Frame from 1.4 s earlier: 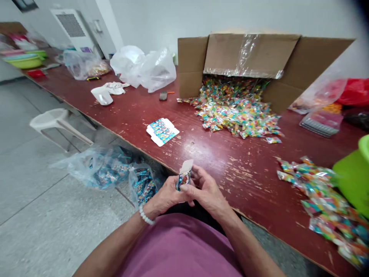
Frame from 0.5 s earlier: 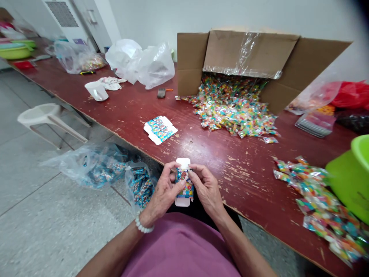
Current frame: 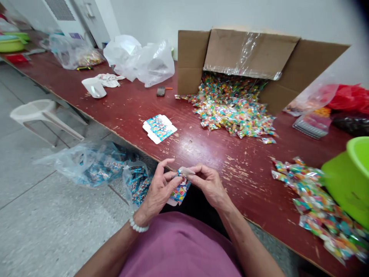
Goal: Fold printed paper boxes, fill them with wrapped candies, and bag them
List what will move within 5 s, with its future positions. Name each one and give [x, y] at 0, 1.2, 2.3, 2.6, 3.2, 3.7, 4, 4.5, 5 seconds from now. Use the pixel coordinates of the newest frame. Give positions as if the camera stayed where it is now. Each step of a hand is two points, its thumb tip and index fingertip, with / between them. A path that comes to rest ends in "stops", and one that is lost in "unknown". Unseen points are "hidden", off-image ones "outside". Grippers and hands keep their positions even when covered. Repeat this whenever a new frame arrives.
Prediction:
blue printed paper box: [179, 189] [178, 185] [172, 178] [164, 199] [168, 173] [179, 185] [177, 183] [178, 185] [174, 186]
colorful wrapped candy: hidden hidden hidden [211, 123] [182, 162] hidden hidden hidden hidden
left hand: [182, 177]/[176, 163] [180, 166]/[186, 163] [175, 171]/[178, 169] [169, 196]/[169, 187] [170, 176]/[163, 174] [187, 185]/[189, 173] [178, 165]/[188, 173] [183, 171]/[186, 170] [178, 163]/[184, 170]
right hand: [187, 175]/[187, 172] [183, 171]/[181, 172] [204, 123]/[202, 116] [210, 123]/[208, 124] [186, 159]/[189, 160] [185, 172]/[184, 177] [185, 169]/[186, 167] [182, 174]/[181, 167] [179, 175]/[180, 177]

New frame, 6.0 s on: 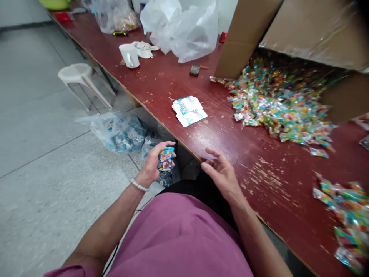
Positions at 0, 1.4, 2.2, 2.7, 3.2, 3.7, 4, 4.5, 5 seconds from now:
blue printed paper box: [189, 110] [202, 130] [214, 162] [212, 166] [217, 164] [213, 173] [210, 175] [211, 170] [207, 154]
left hand: [169, 146]/[176, 146] [202, 132]/[195, 129] [219, 180]/[215, 180] [224, 174]/[216, 173] [220, 168]/[209, 144] [216, 163]/[211, 157] [214, 157]/[216, 161] [213, 150]/[217, 172] [208, 135]/[211, 138]
right hand: [201, 165]/[205, 151] [220, 153]/[222, 147] [212, 162]/[209, 156] [219, 158]/[211, 150] [221, 157]/[223, 147] [221, 160]/[218, 156] [220, 162]/[217, 162] [218, 157]/[216, 159] [231, 128]/[229, 122]

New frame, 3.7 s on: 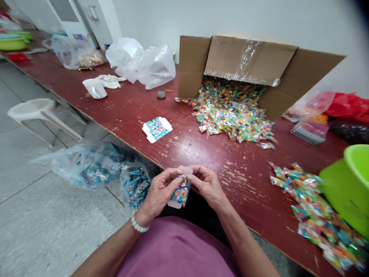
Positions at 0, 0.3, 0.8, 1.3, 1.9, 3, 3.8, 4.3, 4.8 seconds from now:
blue printed paper box: [180, 189] [179, 192] [178, 187] [174, 170] [173, 159] [179, 183] [178, 184] [172, 185] [141, 181]
left hand: [183, 179]/[181, 173] [181, 173]/[187, 175] [178, 167]/[188, 186] [173, 154]/[179, 155] [174, 154]/[170, 149] [181, 165]/[191, 172] [183, 167]/[189, 165] [179, 169]/[187, 168] [143, 176]/[146, 171]
right hand: [186, 175]/[186, 170] [187, 176]/[185, 177] [183, 172]/[184, 174] [196, 142]/[194, 136] [202, 137]/[203, 137] [193, 172]/[190, 163] [184, 177]/[183, 174] [181, 178]/[180, 179] [179, 175]/[178, 172]

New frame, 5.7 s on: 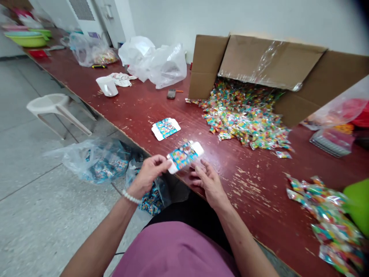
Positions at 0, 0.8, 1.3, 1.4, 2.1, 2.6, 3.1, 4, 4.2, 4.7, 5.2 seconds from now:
blue printed paper box: [184, 156] [203, 198] [198, 207] [195, 205] [198, 191] [197, 197] [193, 202] [188, 198] [189, 196] [191, 168] [181, 173]
left hand: [172, 161]/[166, 167] [202, 205]/[199, 202] [207, 229]/[204, 218] [208, 224]/[204, 216] [198, 191]/[188, 171] [198, 190]/[197, 181] [195, 191]/[195, 185] [190, 173]/[199, 180] [192, 175]/[198, 178] [196, 162]/[189, 158] [180, 179]/[182, 174]
right hand: [194, 169]/[196, 164] [213, 179]/[209, 179] [200, 194]/[196, 179] [198, 197]/[193, 183] [202, 179]/[200, 172] [204, 181]/[201, 180] [202, 184]/[197, 183] [194, 181]/[194, 182] [196, 180]/[196, 182] [218, 142]/[220, 135] [219, 150]/[217, 149]

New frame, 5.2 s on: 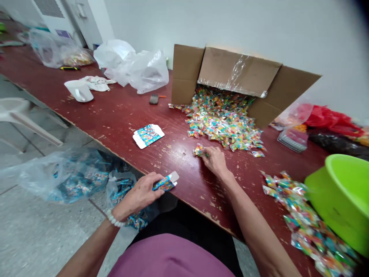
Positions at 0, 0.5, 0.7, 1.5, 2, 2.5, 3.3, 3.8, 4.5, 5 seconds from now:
blue printed paper box: [165, 183] [163, 191] [166, 192] [172, 205] [169, 206] [163, 210] hidden hidden hidden hidden
blue printed paper box: [148, 135] [148, 135] [148, 135] [148, 135] [148, 135] [148, 135] [147, 136] [156, 158] [172, 205] [175, 200]
colorful wrapped candy: [199, 148] [198, 151] [194, 154] hidden hidden hidden hidden hidden hidden hidden
yellowish wrapped candy: [197, 152] [194, 161] stops
green and orange wrapped candy: [206, 153] [206, 155] [206, 156] [206, 161] stops
left hand: [164, 189]/[166, 184] [169, 198]/[170, 183] [171, 198]/[173, 183] [177, 187]/[181, 187] [168, 179]/[181, 187] [170, 185]/[178, 184] [150, 145]/[142, 138] [158, 164]/[147, 159] [187, 219]/[183, 218] [179, 204]/[172, 188]
right hand: [203, 155]/[201, 154] [194, 152]/[197, 150] [197, 153]/[197, 154] [178, 190]/[178, 181] [174, 191]/[171, 193] [171, 199]/[165, 199] [180, 191]/[179, 187] [180, 182]/[182, 173] [174, 203]/[170, 187] [180, 190]/[177, 178]

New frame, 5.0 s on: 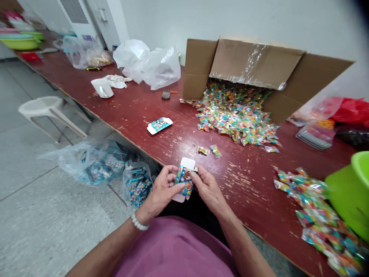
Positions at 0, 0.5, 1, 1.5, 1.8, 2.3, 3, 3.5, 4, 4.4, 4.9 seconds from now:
blue printed paper box: [184, 180] [183, 188] [179, 193] [179, 184] [176, 186] [176, 187] [174, 189] [180, 181] [175, 160] [179, 162] [185, 183]
yellowish wrapped candy: [203, 151] [203, 151] [203, 151] [203, 151] [203, 151] [203, 151] [203, 151] [203, 151] [201, 152] [193, 164] [194, 172]
left hand: [188, 184]/[182, 172] [186, 180]/[184, 171] [179, 172]/[189, 183] [179, 171]/[186, 175] [174, 171]/[183, 177] [174, 168]/[184, 172] [176, 168]/[190, 174] [187, 167]/[191, 164] [183, 158]/[175, 147] [177, 157]/[168, 153] [190, 187]/[189, 174]
right hand: [189, 173]/[187, 163] [190, 171]/[188, 172] [187, 175]/[187, 173] [185, 175]/[190, 169] [182, 178]/[183, 175] [183, 174]/[183, 173] [181, 176]/[181, 178] [188, 167]/[184, 168] [201, 154]/[203, 156] [195, 166]/[194, 167] [193, 172]/[194, 162]

